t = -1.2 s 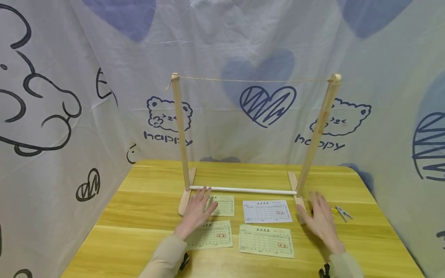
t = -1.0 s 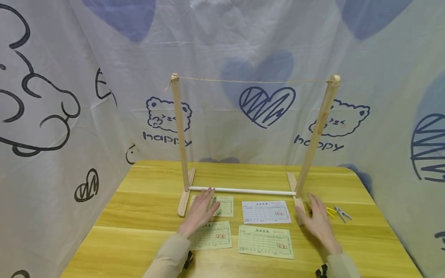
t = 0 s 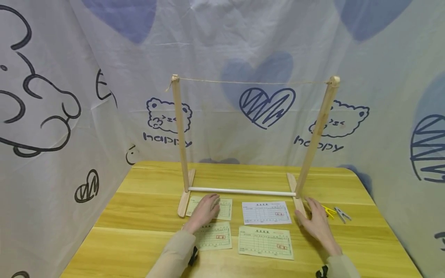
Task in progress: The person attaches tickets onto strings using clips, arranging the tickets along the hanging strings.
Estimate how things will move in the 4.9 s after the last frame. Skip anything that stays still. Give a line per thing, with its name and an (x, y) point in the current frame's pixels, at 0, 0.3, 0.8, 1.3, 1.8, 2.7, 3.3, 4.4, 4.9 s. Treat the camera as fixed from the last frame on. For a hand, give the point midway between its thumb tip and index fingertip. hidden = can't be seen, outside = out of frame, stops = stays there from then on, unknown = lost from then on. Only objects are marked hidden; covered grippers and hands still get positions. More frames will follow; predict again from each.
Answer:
pale green paper ticket: (209, 208) (209, 209) (209, 208) (209, 209) (209, 209) (208, 208) (208, 204) (213, 195) (215, 195)
yellow clothespin: hidden hidden hidden hidden hidden hidden (322, 236) (325, 235) (318, 226)
left hand: (218, 197) (220, 198) (219, 199) (218, 198) (218, 200) (216, 197) (214, 193) (210, 180) (210, 180)
right hand: (295, 201) (295, 201) (296, 202) (296, 202) (296, 202) (304, 203) (313, 210) (316, 232) (309, 225)

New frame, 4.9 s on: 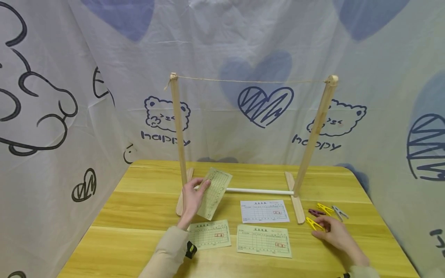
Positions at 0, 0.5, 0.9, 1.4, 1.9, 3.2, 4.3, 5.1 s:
pale green paper ticket: (213, 194) (214, 194) (214, 193) (214, 192) (215, 191) (217, 183) (214, 171) (210, 163)
yellow clothespin: (316, 225) (315, 224) (314, 223) (313, 219) (313, 215) (313, 198) (295, 171) (281, 149)
left hand: (209, 179) (209, 178) (208, 179) (208, 179) (208, 177) (208, 168) (203, 156) (199, 148)
right hand: (306, 223) (309, 225) (307, 223) (308, 219) (308, 216) (312, 190) (298, 165) (284, 142)

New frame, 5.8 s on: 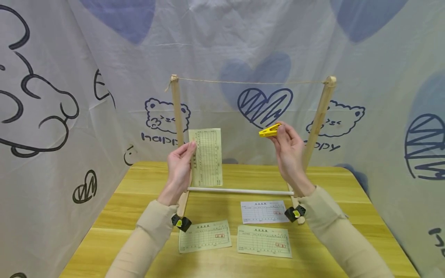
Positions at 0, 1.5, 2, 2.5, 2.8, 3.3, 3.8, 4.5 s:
pale green paper ticket: (207, 158) (200, 138) (198, 133) (198, 128) (197, 127) (197, 124) stops
yellow clothespin: (270, 131) (244, 96) (234, 87) (225, 81) (220, 78) (215, 73) (209, 72) (202, 72)
left hand: (196, 142) (189, 122) (189, 117) (188, 113) (188, 111) (186, 110) (187, 108) (187, 107)
right hand: (273, 125) (247, 91) (237, 82) (227, 75) (222, 72) (216, 67) (210, 65) (202, 63)

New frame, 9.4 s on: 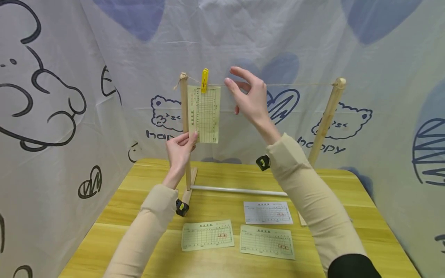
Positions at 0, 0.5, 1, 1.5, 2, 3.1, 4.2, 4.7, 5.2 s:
pale green ticket with red stamp: (208, 236) (208, 236) (208, 236) (208, 236) (208, 236) (208, 232) (211, 229) (211, 229) (209, 225)
left hand: (196, 132) (200, 154) (206, 182) (211, 200) (217, 207) (217, 216) (217, 216) (217, 215) (214, 210)
right hand: (226, 78) (259, 128) (284, 175) (301, 195) (305, 202) (302, 207) stops

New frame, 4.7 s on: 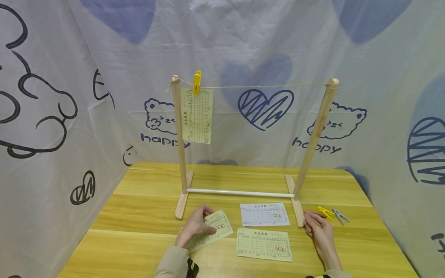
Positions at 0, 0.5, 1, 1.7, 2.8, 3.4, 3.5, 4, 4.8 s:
right hand: (298, 208) (298, 208) (304, 207) (316, 213) (311, 216) (307, 216) (307, 217) (309, 217) (313, 212)

